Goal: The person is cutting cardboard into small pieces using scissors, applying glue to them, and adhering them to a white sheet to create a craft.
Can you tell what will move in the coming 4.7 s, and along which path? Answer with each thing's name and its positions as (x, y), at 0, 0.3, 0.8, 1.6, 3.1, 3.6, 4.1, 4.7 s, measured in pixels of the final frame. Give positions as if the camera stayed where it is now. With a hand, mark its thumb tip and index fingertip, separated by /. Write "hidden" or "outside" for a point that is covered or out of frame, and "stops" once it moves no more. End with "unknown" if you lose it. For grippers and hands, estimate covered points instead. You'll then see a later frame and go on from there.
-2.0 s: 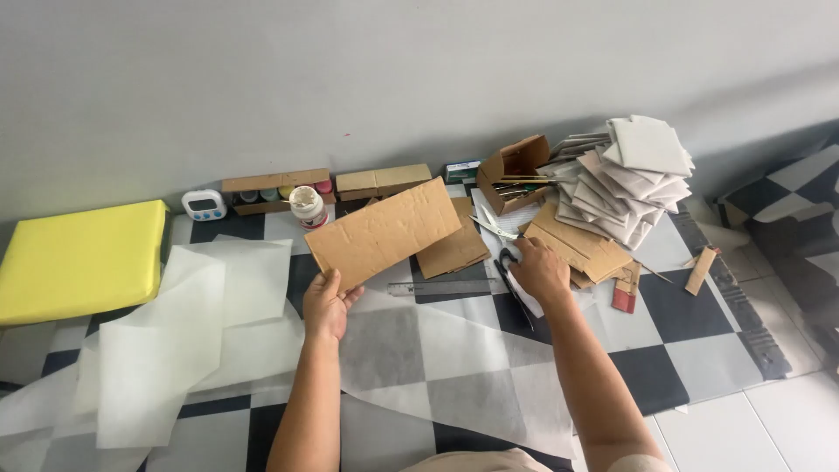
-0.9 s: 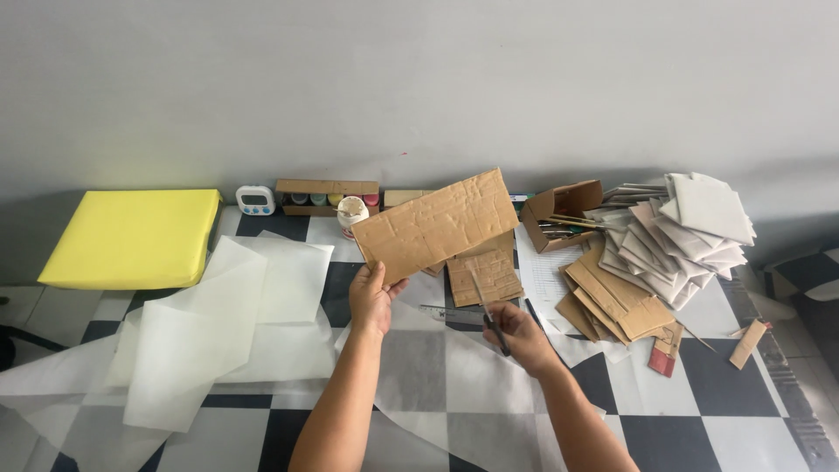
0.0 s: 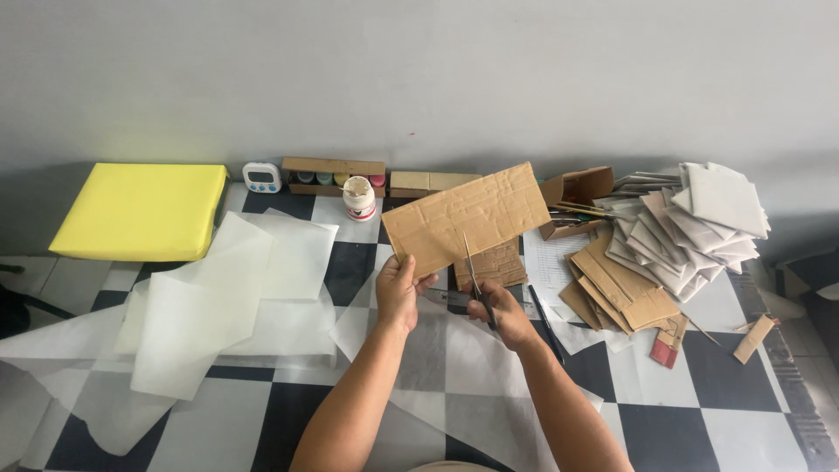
brown cardboard piece: (465, 219) (463, 230) (466, 230) (471, 229) (474, 244) (481, 252) (484, 251) (491, 256)
left hand: (411, 255)/(415, 252) (425, 260)/(417, 250) (427, 263)/(418, 252) (432, 256)/(420, 252) (409, 245)/(414, 247) (417, 253)/(420, 253) (419, 253)/(422, 252) (425, 257)/(428, 257)
right hand: (465, 304)/(463, 290) (468, 305)/(465, 293) (462, 318)/(463, 300) (466, 316)/(464, 300) (469, 320)/(470, 305) (469, 315)/(470, 304) (473, 317)/(475, 302) (470, 315)/(478, 307)

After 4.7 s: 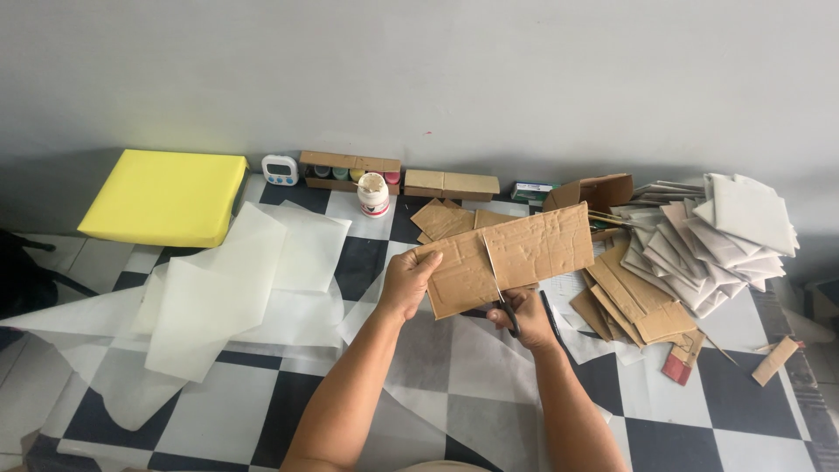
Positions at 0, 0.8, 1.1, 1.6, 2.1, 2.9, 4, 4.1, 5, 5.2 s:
brown cardboard piece: (505, 258) (510, 263) (513, 266) (515, 265) (518, 265) (522, 267) (526, 265) (526, 265) (472, 209) (475, 227)
black-handled scissors: (501, 294) (504, 296) (506, 297) (507, 298) (507, 298) (509, 298) (583, 286) (577, 276) (546, 277) (519, 294)
left hand: (438, 256)/(441, 256) (443, 257)/(446, 258) (445, 260)/(448, 259) (447, 260)/(449, 263) (446, 260)/(449, 264) (448, 264)/(451, 267) (487, 283)/(482, 282) (495, 291)/(492, 286) (438, 237)/(442, 239) (428, 236)/(432, 236)
right hand: (480, 317)/(490, 309) (484, 316)/(492, 292) (485, 321)/(490, 299) (486, 321)/(492, 302) (493, 320)/(495, 301) (496, 320)/(500, 304) (600, 313)/(563, 291) (575, 285)/(554, 273) (526, 304)/(526, 283) (504, 316)/(503, 296)

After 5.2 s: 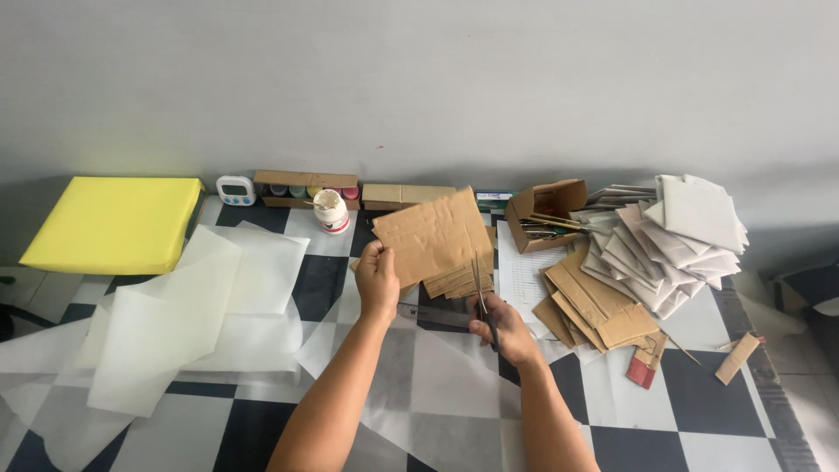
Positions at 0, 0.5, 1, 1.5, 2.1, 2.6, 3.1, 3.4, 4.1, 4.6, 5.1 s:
brown cardboard piece: (431, 237) (423, 248) (431, 251) (433, 248) (446, 260) (446, 259) (457, 272) (461, 274) (462, 276) (464, 277) (434, 270)
black-handled scissors: (482, 302) (455, 316) (438, 316) (444, 320) (461, 318) (463, 312) (472, 319) (471, 319) (476, 319) (470, 321) (488, 309)
left hand: (387, 249)/(393, 249) (388, 249)/(384, 256) (397, 251)/(391, 259) (399, 249)/(391, 257) (415, 256)/(404, 261) (416, 255)/(405, 260) (428, 265)/(416, 270) (431, 268)/(417, 272) (432, 271)/(419, 275) (434, 271)/(422, 274) (416, 264)/(411, 272)
right hand: (466, 325)/(468, 304) (448, 331)/(451, 312) (444, 332)/(445, 316) (446, 327)/(449, 316) (449, 325)/(454, 313) (450, 322)/(456, 313) (453, 323)/(465, 315) (454, 320)/(466, 319) (455, 320)/(471, 327) (455, 319)/(469, 322) (466, 310)/(471, 301)

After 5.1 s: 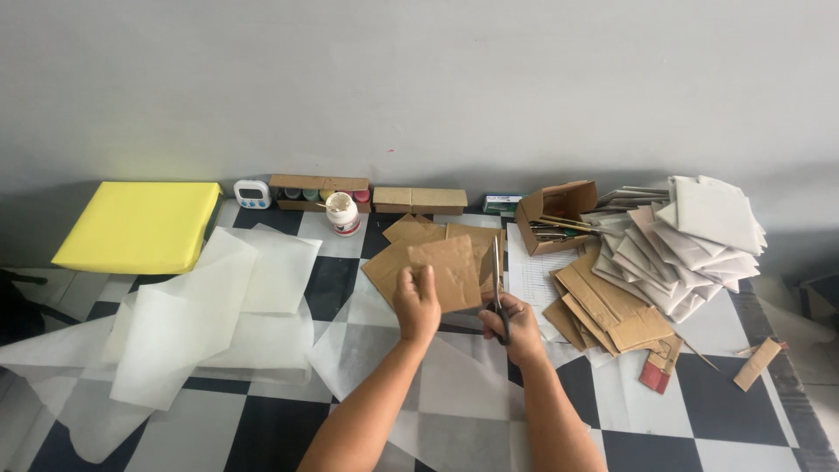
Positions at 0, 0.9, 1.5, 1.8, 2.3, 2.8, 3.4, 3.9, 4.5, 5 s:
brown cardboard piece: (446, 273) (422, 265) (415, 250) stops
black-handled scissors: (499, 296) (503, 285) (486, 321) (495, 322) (567, 317) (558, 307) stops
metal ruler: (459, 321) (459, 321) (459, 321) (450, 324) (426, 251) (427, 241) stops
long translucent white sheet: (451, 400) (451, 400) (451, 400) (451, 400) (451, 400) (452, 375) (435, 321) (470, 315) (391, 320) (374, 329)
brown cardboard piece: (387, 267) (387, 267) (377, 251) (381, 246) stops
left hand: (428, 267)/(423, 275) (421, 307)/(404, 277) (411, 290)/(412, 283) (428, 321)/(422, 312) (411, 267)/(403, 243) (419, 322)/(418, 322) (421, 357)/(411, 321) (440, 378)/(448, 342) (333, 335)/(344, 342) (439, 362)/(436, 313)
right hand: (477, 313)/(482, 304) (486, 302)/(494, 273) (504, 332)/(500, 309) (517, 345)/(514, 316) (570, 343)/(582, 306) (576, 315)/(573, 315) (511, 322)/(530, 302) (600, 310)/(599, 301) (506, 358)/(507, 347) (472, 361)/(477, 324)

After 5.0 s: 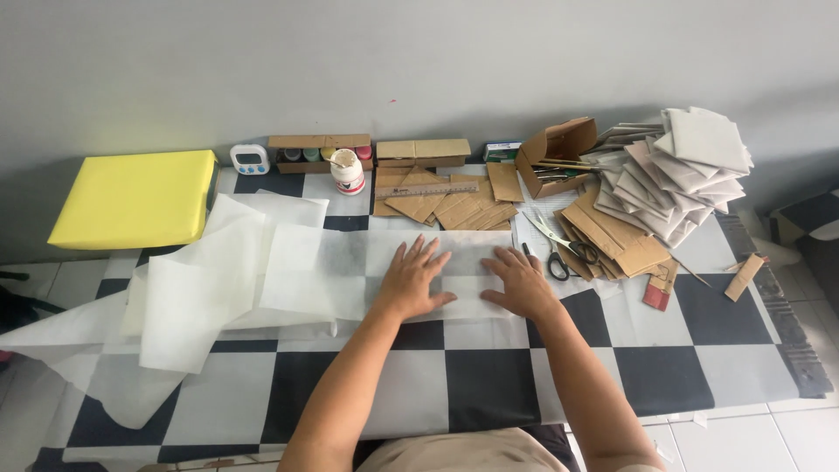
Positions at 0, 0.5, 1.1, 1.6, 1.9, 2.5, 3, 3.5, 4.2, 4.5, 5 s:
small cardboard square: (460, 211) (456, 205) (482, 254) (473, 274) stops
left hand: (456, 298)/(447, 254) (460, 312)/(449, 266) (458, 312)/(441, 257) (471, 308)/(459, 250) (468, 301)/(468, 264) stops
right hand: (484, 296)/(484, 263) (444, 231)/(474, 194) (504, 286)/(495, 233) (493, 301)/(480, 245) (510, 274)/(510, 238) (503, 287)/(512, 253) (498, 286)/(491, 261) (497, 304)/(492, 245) (492, 307)/(491, 237) (509, 266)/(522, 249) (508, 278)/(507, 246)

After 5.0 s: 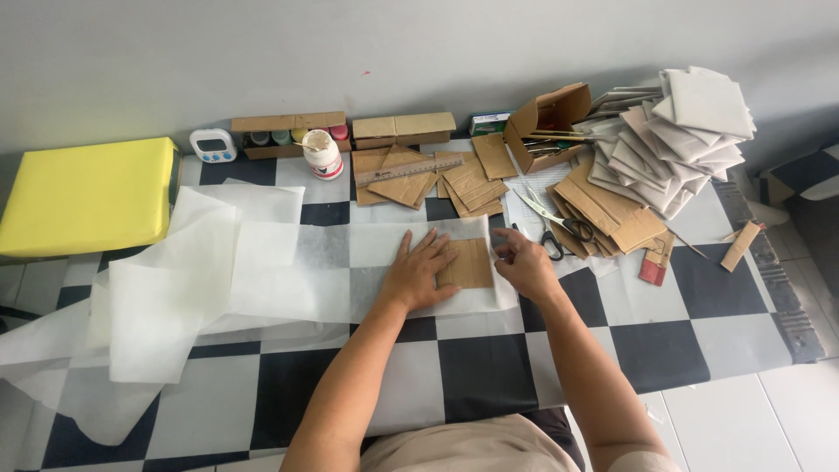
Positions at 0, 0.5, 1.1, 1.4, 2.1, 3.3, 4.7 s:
left hand: (455, 290)/(458, 252) (457, 289)/(458, 254) (457, 290)/(458, 255) (456, 291)/(459, 254) (473, 285)/(469, 244) (479, 291)/(475, 233) (485, 282)/(479, 230)
right hand: (498, 267)/(496, 233) (508, 261)/(496, 242) (488, 275)/(485, 259) (486, 285)/(478, 253) (488, 295)/(473, 228) (487, 296)/(475, 226) (453, 221)/(445, 198)

